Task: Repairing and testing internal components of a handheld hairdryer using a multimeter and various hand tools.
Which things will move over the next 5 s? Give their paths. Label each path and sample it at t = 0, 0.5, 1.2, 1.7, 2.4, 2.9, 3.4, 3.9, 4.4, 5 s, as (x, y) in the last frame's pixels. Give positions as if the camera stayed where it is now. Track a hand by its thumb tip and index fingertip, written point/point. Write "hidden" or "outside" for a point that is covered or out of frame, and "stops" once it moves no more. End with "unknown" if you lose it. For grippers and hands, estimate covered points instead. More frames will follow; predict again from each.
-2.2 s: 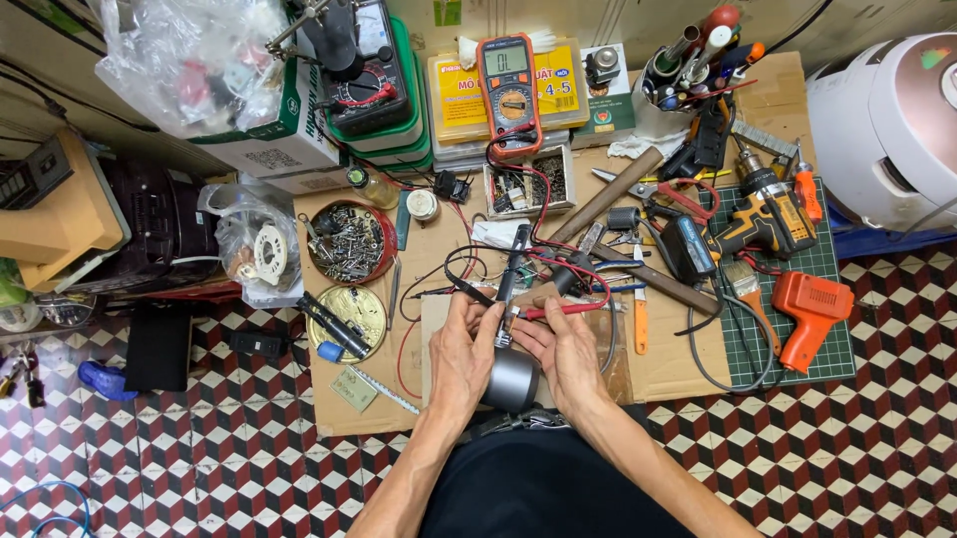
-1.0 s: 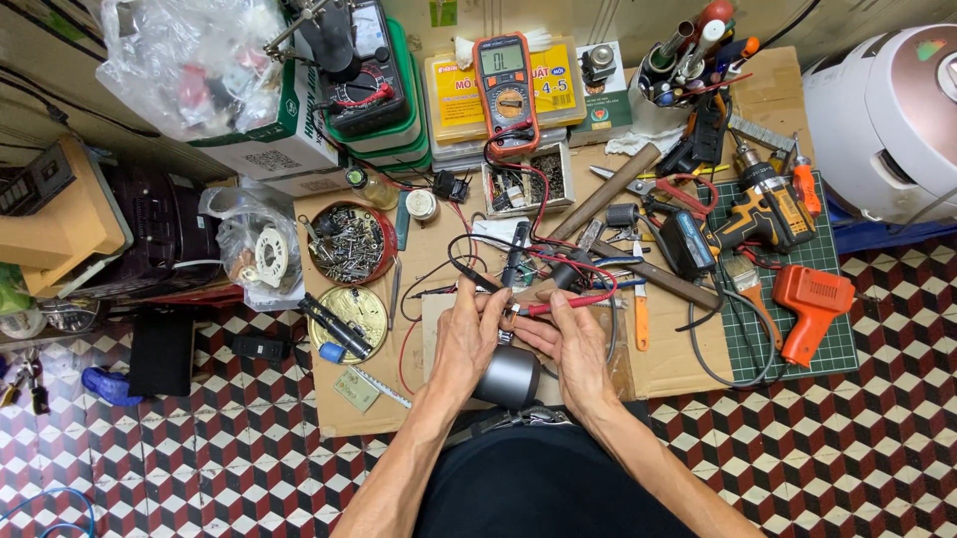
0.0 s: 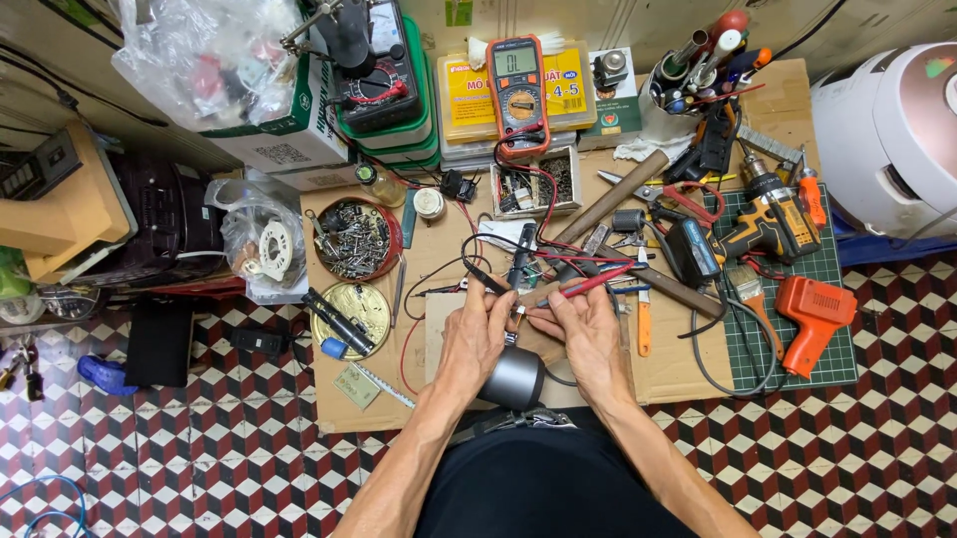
red multimeter probe: (588, 284) (576, 278) (568, 275) (570, 267) (569, 267) (566, 264) (567, 265) (566, 267) stops
right hand: (558, 295)/(558, 279) (545, 296)/(550, 281) (536, 297)/(540, 281) (539, 292)/(540, 276) (535, 289)/(538, 277) (535, 286)/(540, 279) (536, 285)/(540, 278) (536, 287)/(540, 278) (528, 292)/(532, 280) (535, 295)/(537, 277)

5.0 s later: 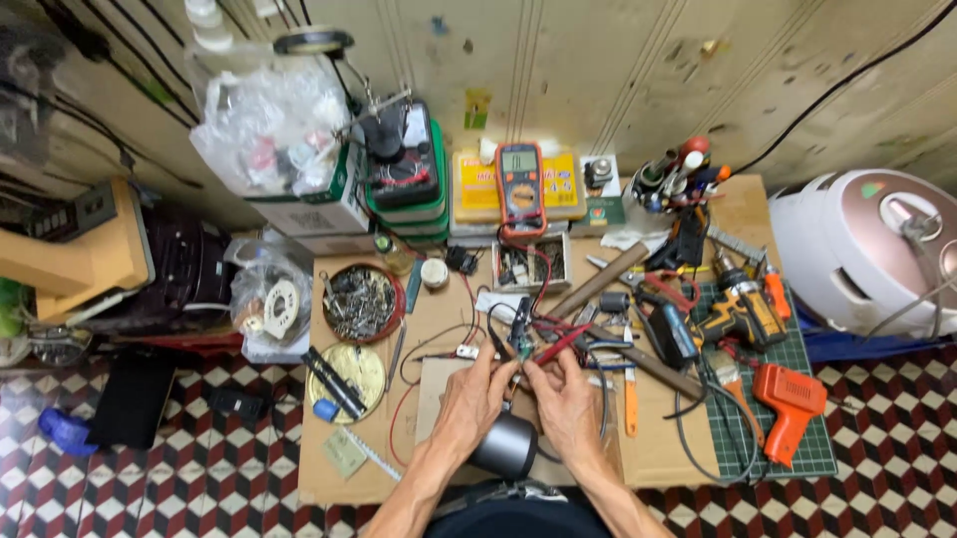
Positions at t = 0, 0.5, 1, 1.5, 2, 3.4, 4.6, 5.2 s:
red multimeter probe: (558, 345) (558, 342) (558, 343) (561, 342) (560, 346) (581, 360) stops
right hand: (531, 365)/(533, 348) (529, 363)/(530, 349) (528, 364)/(532, 357) (529, 364)/(531, 356) (530, 367)/(533, 356) (534, 192)/(534, 184) (535, 203)/(528, 197) (627, 362)/(626, 383)

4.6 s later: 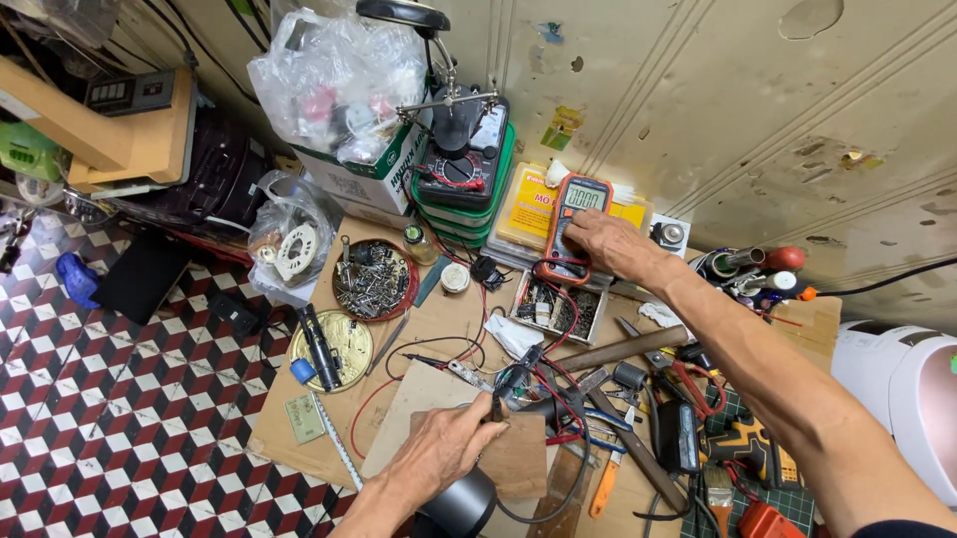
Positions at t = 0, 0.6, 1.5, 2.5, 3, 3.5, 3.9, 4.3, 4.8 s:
red multimeter probe: (562, 439) (562, 439) (575, 445) (556, 465) (543, 463) (549, 468) stops
left hand: (501, 427)/(488, 411) (493, 428)/(489, 410) (502, 426)/(498, 410) (500, 418)/(490, 405) (501, 417)/(491, 405) stops
right hand: (581, 248)/(575, 239) (618, 446)/(609, 465) (553, 439)/(554, 436) (532, 433)/(547, 420) (521, 432)/(531, 422) stops

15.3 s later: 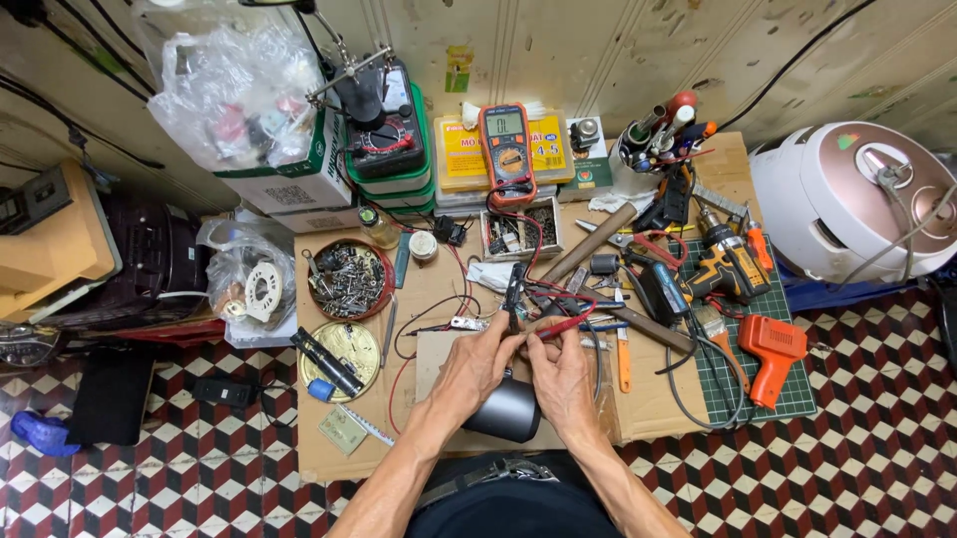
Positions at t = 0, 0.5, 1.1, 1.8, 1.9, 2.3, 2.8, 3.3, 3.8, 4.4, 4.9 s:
black multimeter probe: (513, 320) (513, 319) (510, 319) (508, 319) (507, 320) (496, 308) (491, 308) (490, 313) (493, 316) (527, 321) (530, 320)
red multimeter probe: (562, 326) (562, 325) (563, 325) (560, 328) (560, 327) (570, 321) (572, 327) (578, 331) (568, 329) (583, 337) (582, 337)

